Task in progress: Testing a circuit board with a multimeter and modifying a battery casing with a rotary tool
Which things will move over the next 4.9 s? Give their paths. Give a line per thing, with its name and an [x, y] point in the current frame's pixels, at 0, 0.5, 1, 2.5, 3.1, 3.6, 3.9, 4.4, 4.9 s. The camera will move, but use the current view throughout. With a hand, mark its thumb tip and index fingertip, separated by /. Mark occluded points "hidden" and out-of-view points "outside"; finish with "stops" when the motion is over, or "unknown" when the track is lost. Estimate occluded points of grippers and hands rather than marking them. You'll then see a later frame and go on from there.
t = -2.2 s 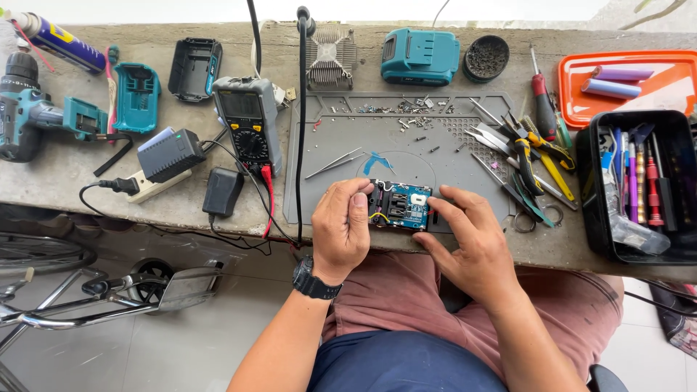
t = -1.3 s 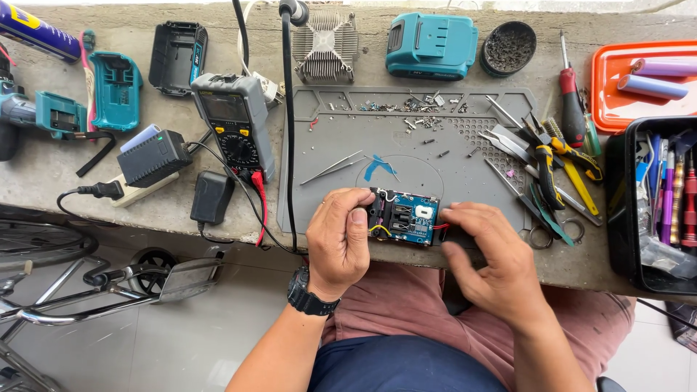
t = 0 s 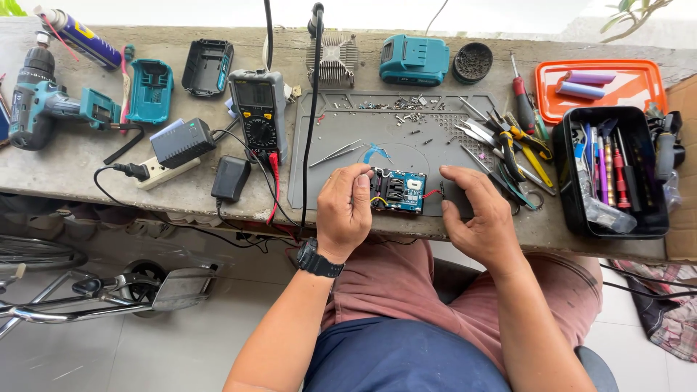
battery cell pack with blue circuit board: [399, 191] [394, 197] [399, 195] [477, 127] [466, 151] [453, 165] [456, 170] [462, 173] [461, 175]
teal battery pack with black base: [414, 60] [414, 60] [414, 60] [414, 60] [414, 60] [414, 60] [429, 58] [442, 56] [375, 159]
left hand: [360, 176]/[371, 169] [358, 176]/[370, 168] [358, 177]/[367, 166] [359, 178]/[369, 167] [368, 175]/[369, 165] [406, 89]/[422, 45] [410, 61]/[433, 25] [453, 82]/[429, 23] [367, 140]/[396, 120]
right hand: [445, 198]/[443, 172] [412, 216]/[430, 164] [393, 217]/[388, 157] [493, 108]/[459, 120] [450, 162]/[480, 114] [436, 175]/[464, 128] [437, 179]/[469, 134] [435, 181]/[467, 136] [439, 176]/[477, 131]

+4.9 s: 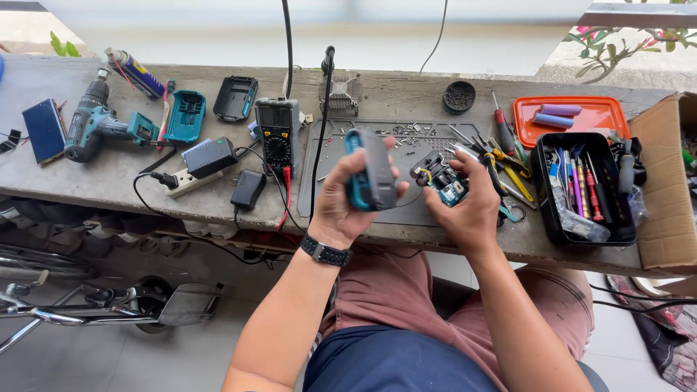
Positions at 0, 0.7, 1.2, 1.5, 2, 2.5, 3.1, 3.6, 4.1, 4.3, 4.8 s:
battery cell pack with blue circuit board: [440, 180] [445, 183] [438, 177] [445, 177] [425, 173] [416, 175] [405, 177] stops
teal battery pack with black base: [370, 170] [365, 185] [365, 184] [362, 183] [352, 193] [351, 224] [347, 212] [348, 221] [348, 221] [357, 205] [366, 178]
left hand: [363, 152]/[389, 139] [351, 157]/[366, 167] [341, 161]/[362, 166] [343, 158]/[360, 164] [358, 173]/[350, 165] [367, 217]/[347, 196] [362, 205]/[343, 186] [363, 213]/[348, 194] [361, 209]/[347, 193] [368, 192]/[350, 174] [375, 177]/[358, 159]
right hand: [428, 189]/[459, 151] [469, 170]/[447, 166] [473, 165]/[448, 165] [464, 163]/[454, 162] [426, 185]/[443, 162] [378, 173]/[377, 170] [381, 147]/[384, 154] [372, 176]/[382, 184] [371, 170]/[372, 174] [373, 129]/[368, 127] [364, 123]/[355, 120]

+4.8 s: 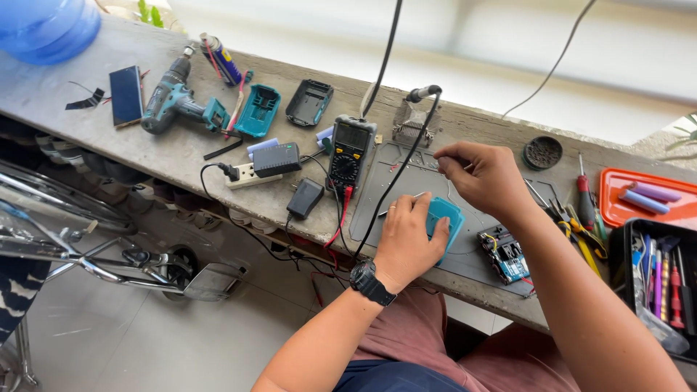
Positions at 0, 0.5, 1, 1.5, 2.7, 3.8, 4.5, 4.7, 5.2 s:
teal battery pack with black base: [442, 225] [435, 231] [433, 235] [434, 241] [427, 250] [422, 225] stops
thin piece of solder wire: [468, 167] [449, 190] stops
left hand: [444, 220]/[427, 195] [453, 270]/[413, 208] [427, 262]/[400, 210] [423, 274]/[412, 219] [415, 272]/[414, 229] [420, 256]/[396, 204] [415, 263]/[392, 219] [414, 263]/[390, 221] [380, 272]/[376, 260]
right hand: [446, 162]/[436, 157] [471, 208]/[463, 205] [463, 257]/[458, 254] [455, 262]/[467, 242] [441, 273]/[457, 252] [446, 263]/[460, 241] [441, 264]/[448, 249] [439, 265]/[446, 250] [444, 266]/[445, 253]

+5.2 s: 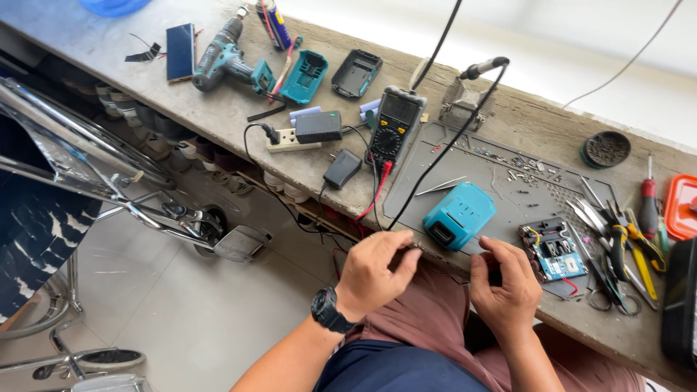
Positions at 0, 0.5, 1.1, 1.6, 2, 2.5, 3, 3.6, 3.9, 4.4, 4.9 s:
large black power adapter with green light: [318, 126] [318, 126] [310, 128] [310, 117] [326, 115] [344, 112] stops
cream power strip: [293, 139] [293, 139] [300, 138] [313, 140] [314, 136] [304, 136] [296, 132] stops
black power plug with cord: hidden hidden hidden hidden hidden hidden hidden hidden outside outside [342, 129]
left hand: [414, 249]/[412, 236] [282, 150]/[278, 132] [305, 147]/[297, 132] [308, 148]/[297, 133] [307, 146]/[297, 133] [297, 145]/[293, 130] [514, 281]/[515, 271] outside [647, 376]/[644, 363] [576, 325]/[579, 316] [311, 186]/[308, 174]
right hand: [480, 254]/[484, 241] [416, 223]/[413, 212] [320, 154]/[306, 123] [315, 138]/[299, 114] [335, 124]/[340, 98] [308, 161]/[314, 132] outside outside outside outside [344, 136]/[341, 118]

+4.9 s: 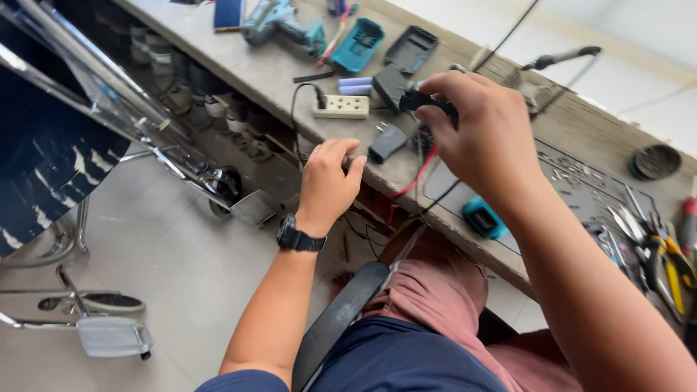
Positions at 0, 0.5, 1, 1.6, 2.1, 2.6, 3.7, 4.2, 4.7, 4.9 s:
battery cell pack with blue circuit board: [598, 257] [598, 257] [598, 257] [598, 257] [598, 257] [597, 260] [684, 170] [593, 131] [586, 132] [592, 136]
teal battery pack with black base: [485, 218] [485, 218] [485, 218] [485, 218] [485, 218] [485, 218] [513, 209] [502, 217] stops
cream power strip: [341, 107] [355, 106] [353, 109] [356, 105] [394, 129] [355, 122] [349, 124] stops
black power plug with cord: [419, 102] [372, 94] [371, 104] [370, 118] [370, 118] [367, 139] stops
left hand: [360, 159]/[358, 147] [348, 114]/[347, 85] [347, 117]/[345, 108] [339, 115]/[345, 93] [525, 237]/[529, 224] [367, 160]/[368, 140] [547, 225]/[555, 213] [512, 218]/[518, 203] [511, 217]/[515, 204] [517, 219]/[518, 197]
right hand: [422, 110]/[422, 91] [380, 92]/[377, 91] [366, 92]/[368, 103] [485, 242]/[483, 225] [591, 289]/[637, 269] [577, 265]/[624, 241] [659, 189]/outside [590, 151]/[596, 107] [586, 152]/[590, 105] [621, 144]/[650, 102]

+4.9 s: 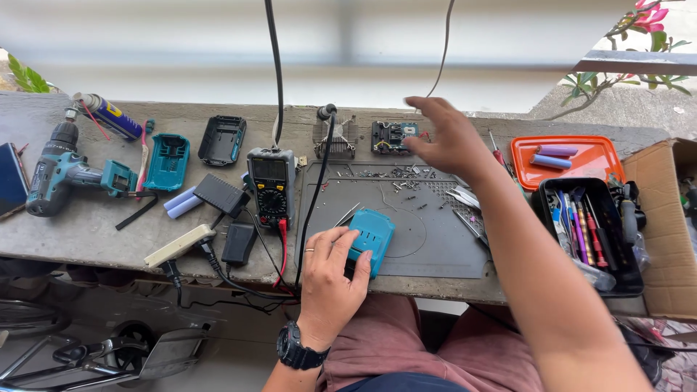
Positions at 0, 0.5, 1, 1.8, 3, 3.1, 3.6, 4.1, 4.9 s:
teal battery pack with black base: [369, 241] [367, 234] [364, 230] [367, 234] [424, 253] [430, 256] [434, 256] [454, 261] [454, 261]
dark gray rotary tool: outside outside outside outside [562, 361] [556, 359] [539, 358] [582, 348] [588, 349]
left hand: [366, 252]/[357, 232] [390, 255]/[370, 216] [393, 250]/[370, 209] [390, 255]/[370, 215] [410, 236]/[433, 234] [421, 237]/[429, 244] [441, 235]/[443, 238] [460, 236]/[460, 224] [570, 346]/[564, 302]
right hand: [408, 141]/[407, 100] [566, 278]/[564, 270] outside outside [563, 372]/[538, 335] [550, 368]/[533, 336] [532, 352]/[524, 318] [589, 338]/[559, 301] [616, 356]/[584, 298]

